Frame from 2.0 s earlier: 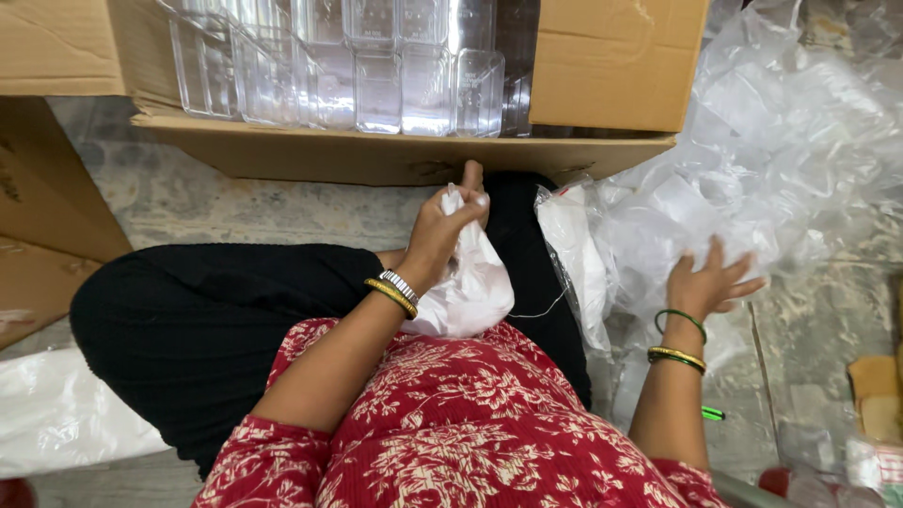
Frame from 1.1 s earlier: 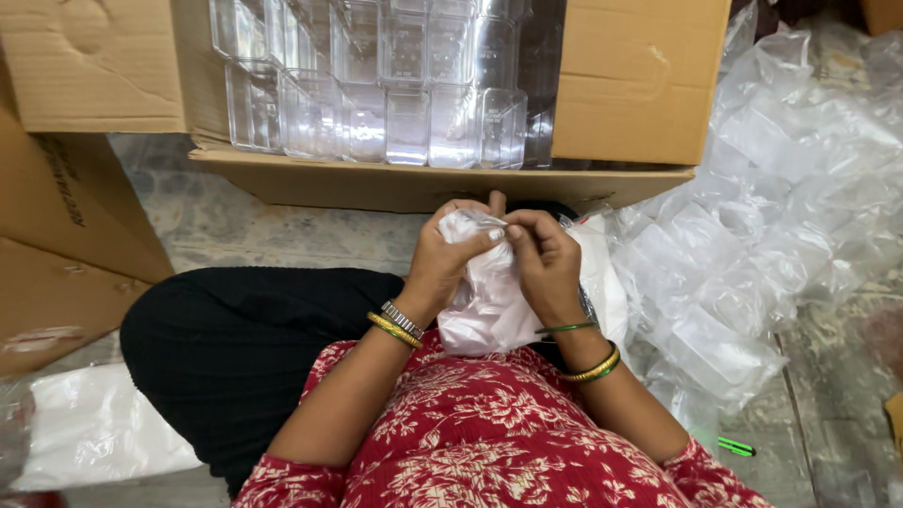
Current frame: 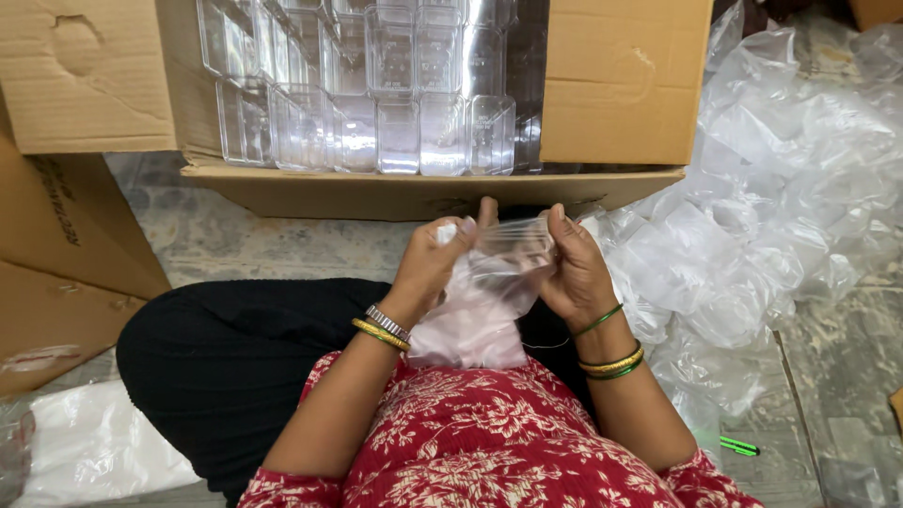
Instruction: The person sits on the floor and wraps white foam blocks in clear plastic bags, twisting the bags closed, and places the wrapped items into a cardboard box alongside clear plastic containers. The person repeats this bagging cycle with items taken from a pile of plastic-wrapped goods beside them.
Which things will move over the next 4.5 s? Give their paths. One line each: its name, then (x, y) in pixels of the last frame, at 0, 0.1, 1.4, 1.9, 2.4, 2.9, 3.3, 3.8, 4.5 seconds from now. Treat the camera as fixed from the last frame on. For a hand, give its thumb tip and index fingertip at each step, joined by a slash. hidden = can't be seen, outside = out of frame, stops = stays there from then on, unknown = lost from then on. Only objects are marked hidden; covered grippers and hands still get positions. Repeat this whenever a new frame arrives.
bundle of thin white plastic bags: (468, 313) (462, 319) (444, 218) (432, 237) (442, 318) (459, 315) (461, 315) (463, 306) (440, 297)
clear plastic bag: (497, 265) (490, 265) (448, 91) (415, 140) (463, 256) (652, 263) (784, 294) (735, 285) (735, 285)
clear rectangular plastic container: hidden hidden (460, 131) (443, 153) (467, 247) (658, 259) (784, 294) (735, 285) (735, 285)
left hand: (474, 221)/(477, 237) (459, 212)/(463, 233) (433, 127)/(434, 120) (427, 157)/(424, 137) (432, 211)/(445, 202) (472, 251)/(460, 223) (468, 245)/(470, 254) (479, 253)/(467, 250) (424, 229)/(408, 213)
right hand: (559, 201)/(546, 224) (562, 192)/(547, 217) (507, 114)/(500, 85) (493, 142)/(490, 114) (503, 216)/(489, 195) (733, 253)/(721, 249) (774, 277)/(822, 277) (668, 237)/(677, 231) (472, 235)/(467, 229)

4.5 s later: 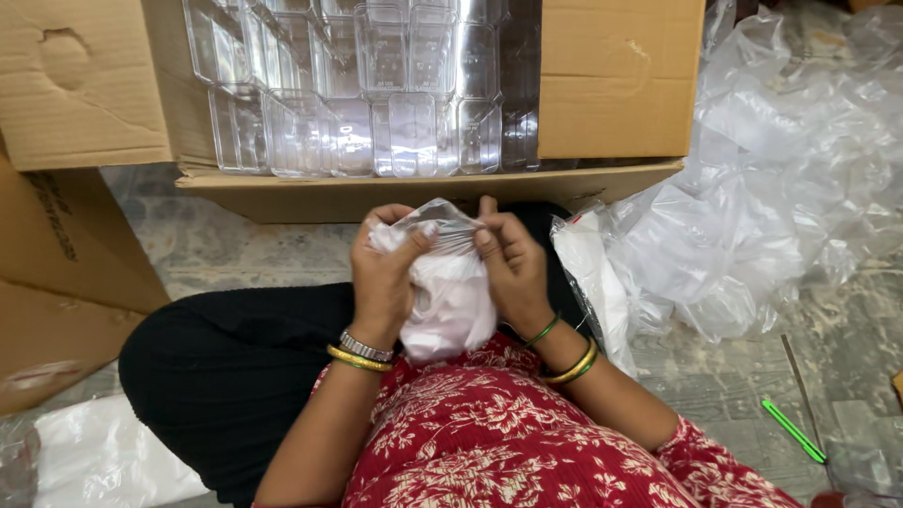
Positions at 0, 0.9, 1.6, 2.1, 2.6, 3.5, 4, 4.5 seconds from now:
bundle of thin white plastic bags: (446, 299) (371, 302) (429, 322) (451, 325) (422, 225) (427, 247) (431, 307) (445, 308)
clear plastic bag: (440, 240) (433, 294) (446, 288) (454, 236) (431, 135) (458, 188) (493, 286) (679, 281)
clear rectangular plastic container: (408, 134) (408, 134) (408, 134) (408, 134) (426, 133) (441, 171) (490, 277) (679, 281)
left hand: (428, 231)/(410, 215) (448, 255)/(445, 239) (438, 234)/(434, 244) (419, 215)/(416, 221) (410, 119)/(398, 127) (392, 141)/(398, 150) (421, 197)/(421, 210) (439, 231)/(437, 225)
right hand: (476, 235)/(471, 229) (470, 247)/(466, 216) (470, 245)/(465, 248) (529, 172)/(526, 166) (433, 120)/(437, 97) (462, 124)/(431, 107) (503, 219)/(485, 211) (752, 235)/(743, 232)

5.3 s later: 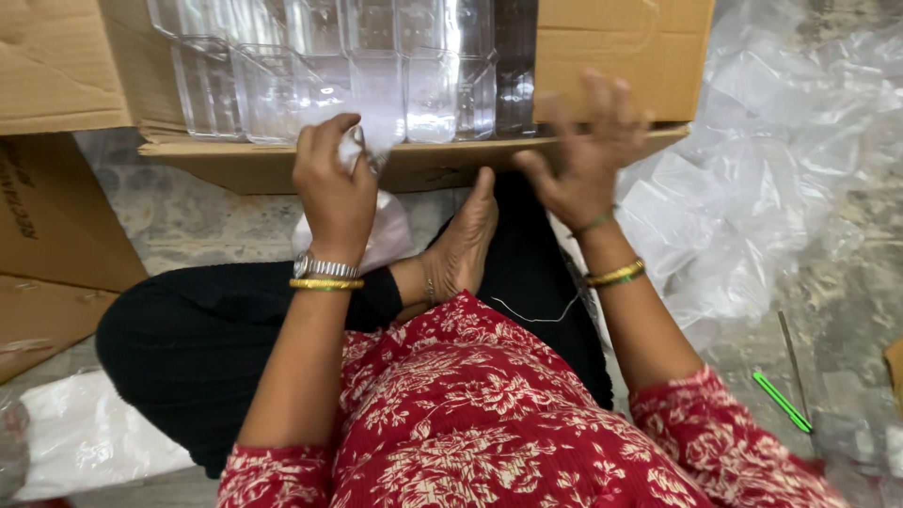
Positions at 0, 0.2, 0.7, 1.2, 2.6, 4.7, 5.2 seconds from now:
bundle of thin white plastic bags: (374, 226) (325, 226) (305, 229) (294, 207) (322, 235) outside (179, 419)
open cardboard box of clear containers: (392, 73) (391, 72) (404, 73) (420, 60) (391, 82) (415, 148) (415, 148)
left hand: (355, 156)/(351, 126) (351, 144)/(351, 133) (352, 149)/(350, 144) (364, 181)/(355, 157) (387, 191)/(374, 164) (428, 163)/(441, 161) (143, 476)/(151, 314)
right hand: (520, 155)/(546, 106) (493, 123)/(503, 95) (811, 85)/(898, 75) (566, 192)/(579, 150) (574, 185)/(582, 172) unknown

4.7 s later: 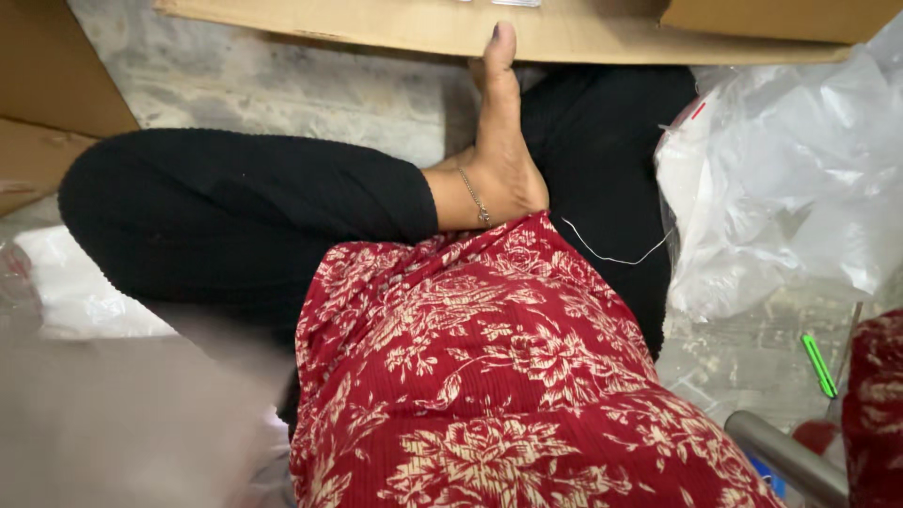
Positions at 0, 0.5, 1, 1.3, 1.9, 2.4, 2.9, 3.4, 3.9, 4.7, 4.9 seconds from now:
bundle of thin white plastic bags: (141, 416) (130, 446) (268, 114) (234, 105) (237, 89) (259, 97) (258, 84) (253, 88) (255, 73) (285, 45) (285, 38)
open cardboard box of clear containers: (480, 21) (480, 21) (480, 21) outside outside outside outside outside outside outside outside
left hand: (498, 34)/(510, 28) outside/(65, 295) outside (361, 18)/outside (387, 30)/(386, 36) (398, 66)/(401, 67) (399, 54)/(405, 60) (392, 50)/(391, 52) (391, 28)/(386, 22) (414, 36)/(408, 36) (418, 39)/(414, 36)

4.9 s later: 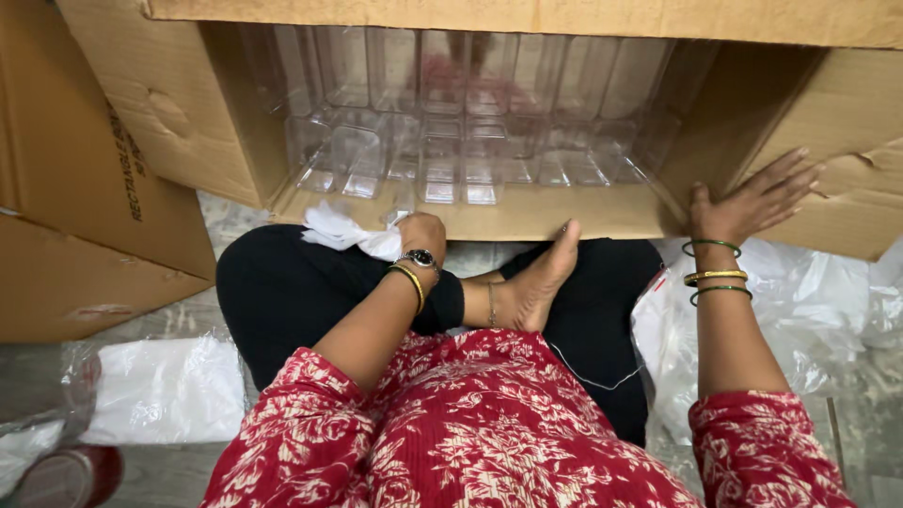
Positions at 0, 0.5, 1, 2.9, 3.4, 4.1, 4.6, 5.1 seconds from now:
bundle of thin white plastic bags: (350, 231) (356, 230) (362, 231) (371, 253) (358, 229) (435, 265) (423, 266) (417, 273)
open cardboard box of clear containers: (473, 110) (477, 124) (476, 124) (461, 107) (459, 94) (421, 132) stops
left hand: (430, 231)/(428, 229) (433, 220)/(428, 217) (438, 223)/(433, 216) (440, 247)/(438, 245) (422, 218)/(428, 187) (407, 199)/(403, 165) (400, 207)/(400, 187) (413, 219)/(400, 220)
right hand: (697, 192)/(807, 156) (562, 212)/(582, 187) (543, 216)/(559, 192) unknown

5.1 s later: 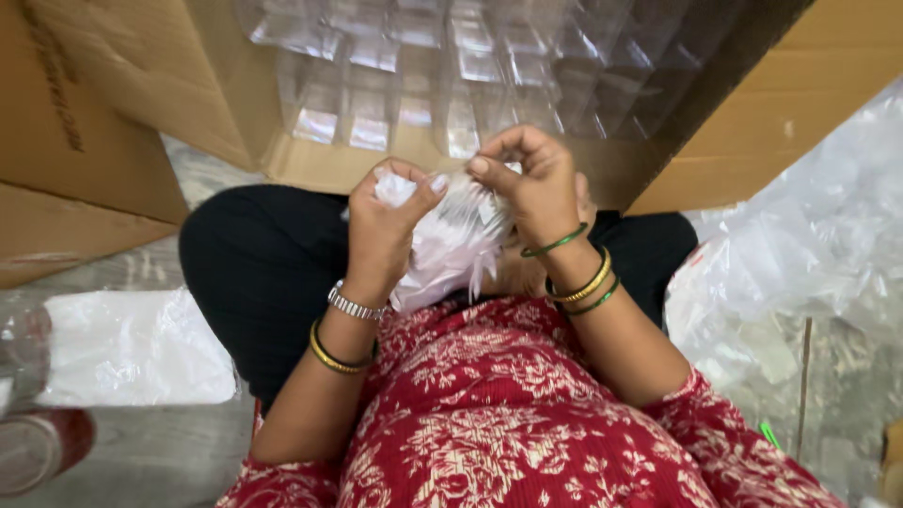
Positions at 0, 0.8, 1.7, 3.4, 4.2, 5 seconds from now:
bundle of thin white plastic bags: (440, 247) (345, 199) (324, 161) (491, 257) (489, 243) (451, 240)
clear plastic bag: (463, 212) (347, 133) (325, 96) hidden hidden hidden
left hand: (439, 185)/(423, 185) (314, 80)/(311, 76) (306, 69)/(263, 52) (483, 179)/(500, 183) (491, 194)/(478, 186) (442, 185)/(433, 179)
right hand: (472, 164)/(481, 152) outside (375, 45)/outside outside/(900, 300) (678, 190)/(675, 198) (491, 168)/(493, 154)

